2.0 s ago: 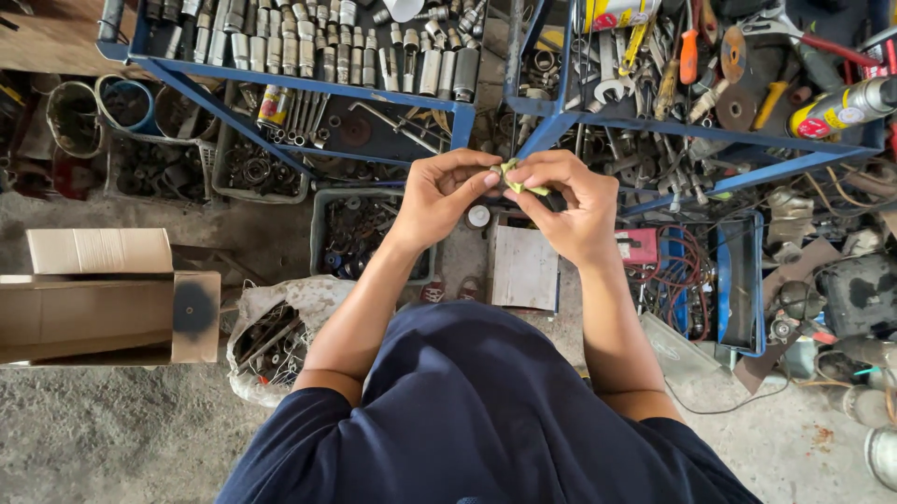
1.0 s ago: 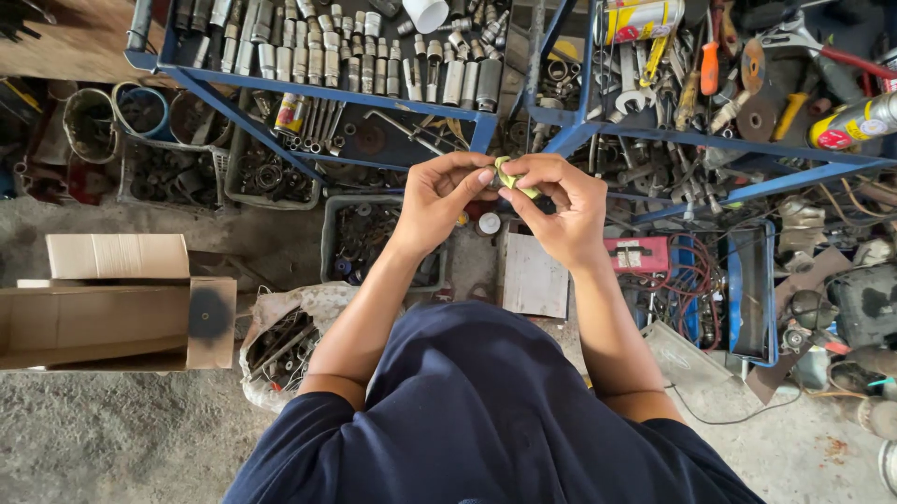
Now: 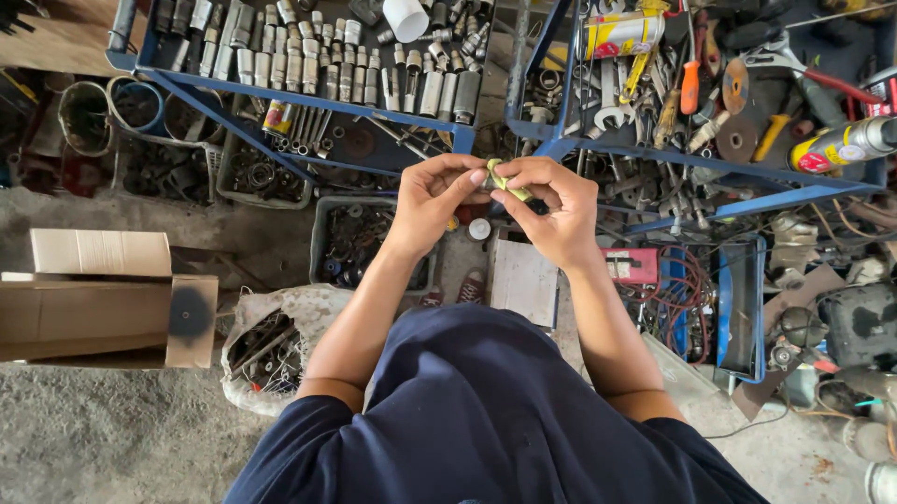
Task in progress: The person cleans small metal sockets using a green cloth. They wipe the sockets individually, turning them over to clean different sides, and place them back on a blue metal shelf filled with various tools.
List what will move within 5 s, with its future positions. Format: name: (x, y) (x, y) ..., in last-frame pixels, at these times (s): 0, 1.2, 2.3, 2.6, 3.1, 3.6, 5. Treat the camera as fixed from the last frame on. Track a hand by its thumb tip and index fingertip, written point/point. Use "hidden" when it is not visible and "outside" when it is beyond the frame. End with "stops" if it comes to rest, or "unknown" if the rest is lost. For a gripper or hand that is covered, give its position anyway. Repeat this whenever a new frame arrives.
green cloth: (506, 181) (515, 172) (506, 146) (484, 150) (484, 160) (483, 141) (495, 165)
small metal socket: (488, 178) (488, 166) (483, 154) (472, 160) (473, 154) (471, 146) (485, 139)
left hand: (475, 173)/(484, 164) (480, 165)/(490, 151) (478, 161)/(482, 145) (472, 159)/(483, 141) (476, 169)/(475, 150) (478, 169)/(477, 152) (474, 153)/(480, 143)
right hand: (500, 193)/(511, 184) (508, 180)/(524, 157) (510, 160)/(504, 134) (503, 166)/(494, 142) (502, 173)/(499, 150) (492, 173)/(489, 162) (490, 174)/(493, 167)

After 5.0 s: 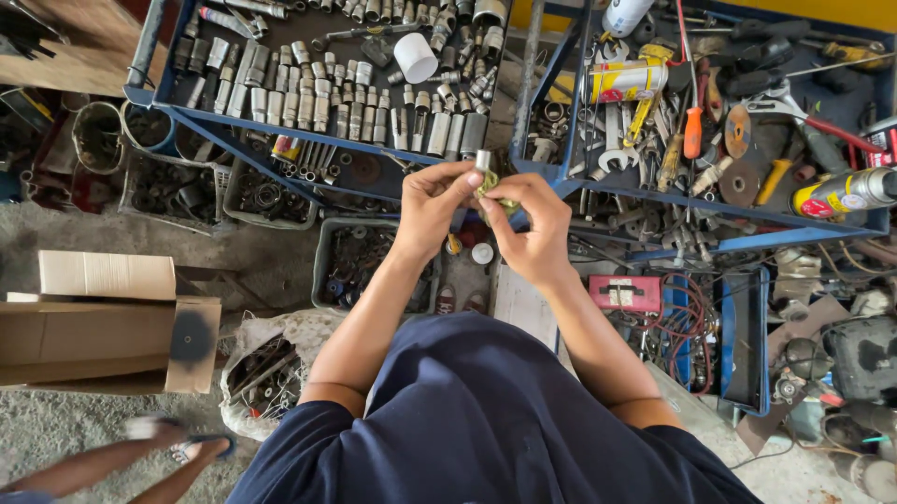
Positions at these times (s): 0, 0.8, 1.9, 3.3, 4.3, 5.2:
small metal socket: (484, 162) (488, 170) (473, 185) (358, 46) hidden hidden
left hand: (473, 176)/(479, 166) (475, 175)/(486, 156) (478, 199)/(466, 180) (366, 56)/(351, 50) (379, 71)/(376, 70) (368, 73)/(361, 62)
right hand: (487, 198)/(490, 191) (503, 188)/(505, 179) (504, 194)/(499, 193) (498, 204)/(491, 197) (492, 200)/(487, 193) (487, 205)/(482, 198)

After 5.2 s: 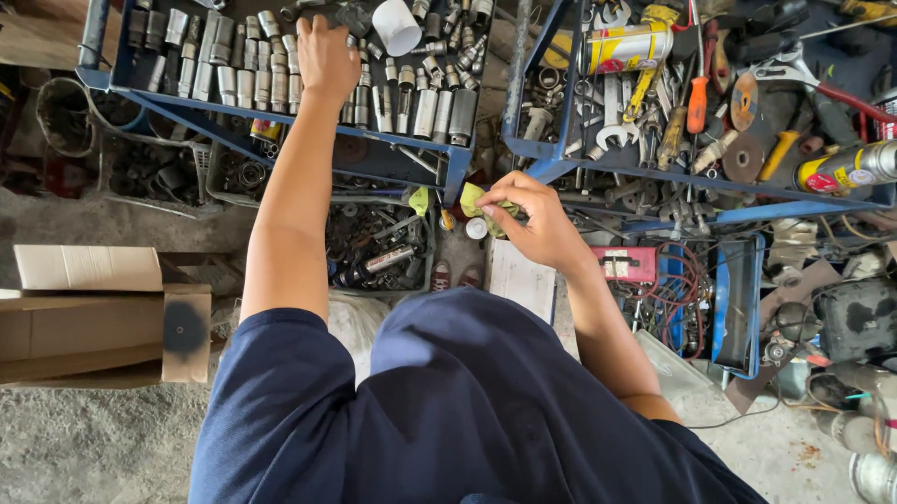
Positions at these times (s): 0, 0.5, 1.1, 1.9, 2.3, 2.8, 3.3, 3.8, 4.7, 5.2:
green cloth: (476, 202) (478, 202) (538, 170) (513, 217) (526, 190) (508, 190) (509, 189) (521, 181) (519, 174) (517, 184)
wide chrome socket: hidden (343, 36) (486, 109) (499, 212) (508, 194) (493, 190) (494, 191) (510, 191) (503, 177) (510, 194)
left hand: (351, 51)/(342, 39) (345, 51)/(331, 17) (484, 124)/(490, 95) (487, 215)/(500, 187) (491, 197)/(505, 171) (484, 186)/(499, 161) (489, 190)/(498, 160) (494, 194)/(502, 164) (489, 182)/(497, 152) (499, 194)/(496, 151)
right hand: (487, 211)/(482, 204) (489, 212)/(483, 204) (554, 178)/(551, 165) (523, 240)/(517, 230) (536, 201)/(531, 192) (520, 225)/(507, 209) (529, 207)/(516, 194) (540, 197)/(528, 186) (536, 189)/(530, 178) (532, 204)/(526, 195)

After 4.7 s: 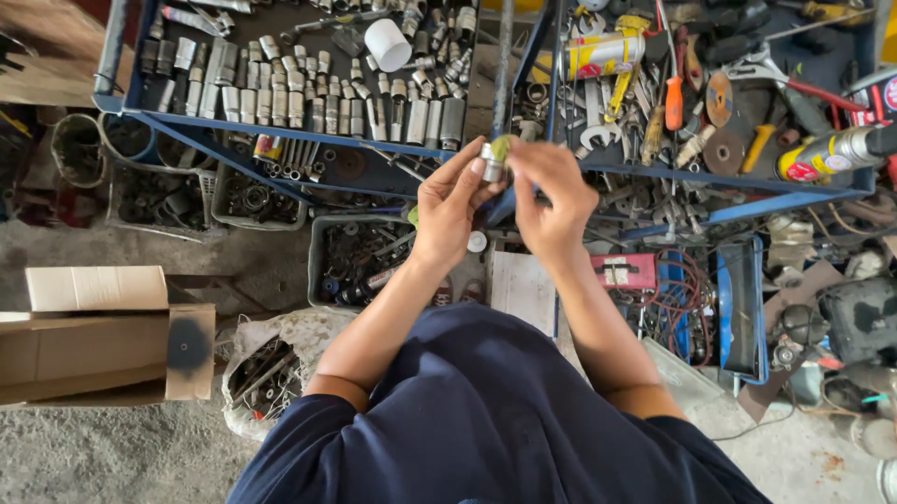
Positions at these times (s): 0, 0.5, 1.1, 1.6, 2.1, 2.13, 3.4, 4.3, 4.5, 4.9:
green cloth: (502, 148) (501, 157) (505, 173) (499, 160) (496, 155) (496, 152) (520, 188) (507, 170) (494, 155) (499, 152)
wide chrome socket: (491, 162) (497, 175) (495, 164) (498, 178) (497, 178) (495, 177) (503, 171) (498, 151) (497, 146) (498, 140)
left hand: (478, 167)/(485, 141) (486, 175)/(482, 137) (490, 180)/(488, 145) (499, 192)/(495, 144) (496, 192)/(484, 145) (498, 191)/(483, 142) (506, 189)/(481, 136) (490, 169)/(499, 133) (487, 164)/(502, 135) (486, 161)/(497, 126)
right hand: (519, 163)/(512, 150) (516, 177)/(508, 165) (517, 184)/(513, 172) (525, 197)/(506, 169) (524, 197)/(505, 152) (525, 197)/(506, 153) (541, 208)/(527, 174) (532, 198)/(517, 159) (522, 205)/(502, 155) (522, 200)/(510, 147)

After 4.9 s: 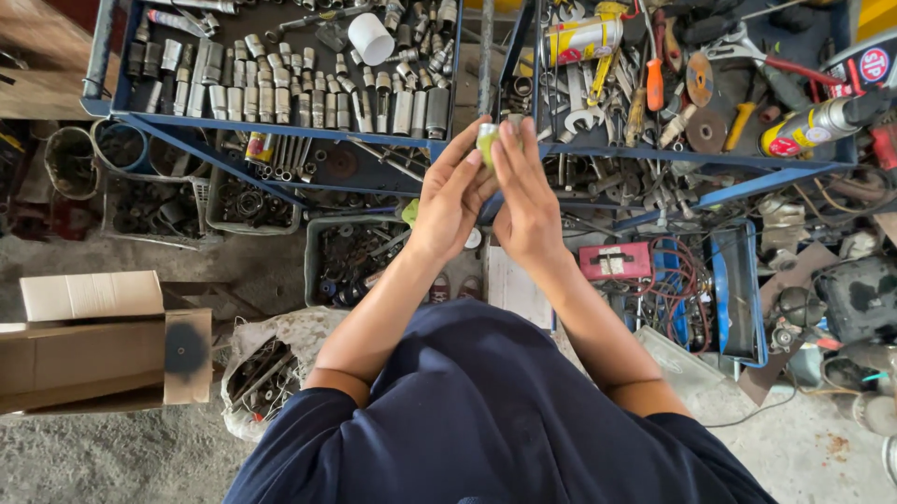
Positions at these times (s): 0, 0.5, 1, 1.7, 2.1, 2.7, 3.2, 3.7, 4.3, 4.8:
green cloth: (488, 144) (503, 148) (494, 162) (495, 152) (494, 160) (499, 180) (518, 161) (526, 173) (506, 179) (474, 173)
wide chrome socket: (486, 133) (489, 143) (480, 141) (486, 143) (482, 141) (489, 148) (492, 166) (497, 175) hidden hidden
left hand: (476, 154)/(485, 119) (478, 158)/(493, 125) (461, 143)/(503, 128) (474, 154)/(494, 124) (467, 151)/(488, 119) (485, 162)/(478, 112) (504, 195)/(491, 135) (506, 204)/(499, 148) (505, 214)/(510, 159) (477, 209)/(473, 155)
right hand: (513, 192)/(498, 139) (521, 188)/(510, 140) (510, 199)/(492, 158) (517, 191)/(498, 145) (508, 193)/(490, 157) (522, 191)/(505, 155) (535, 183)/(509, 157) (533, 198)/(511, 175) (524, 196)/(497, 180) (500, 181)/(467, 171)

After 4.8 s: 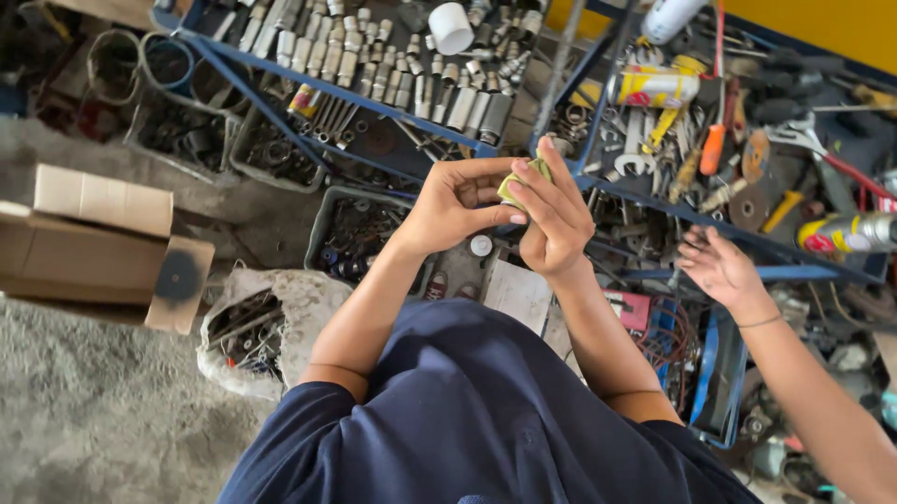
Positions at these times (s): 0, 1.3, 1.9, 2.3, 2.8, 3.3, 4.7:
green cloth: (521, 182) (480, 169) (534, 177) (556, 190) (560, 184) (556, 191) (573, 201)
left hand: (513, 217)/(522, 163) (477, 193)/(477, 142) (524, 204)/(535, 154) (548, 211)/(564, 157) (550, 211)/(564, 168) (558, 210)/(572, 164) (564, 204)/(581, 153)
right hand: (544, 196)/(516, 178) (503, 183)/(471, 169) (557, 195)/(529, 169) (563, 221)/(536, 197) (578, 205)/(559, 173) (568, 222)/(553, 189) (590, 217)/(581, 182)

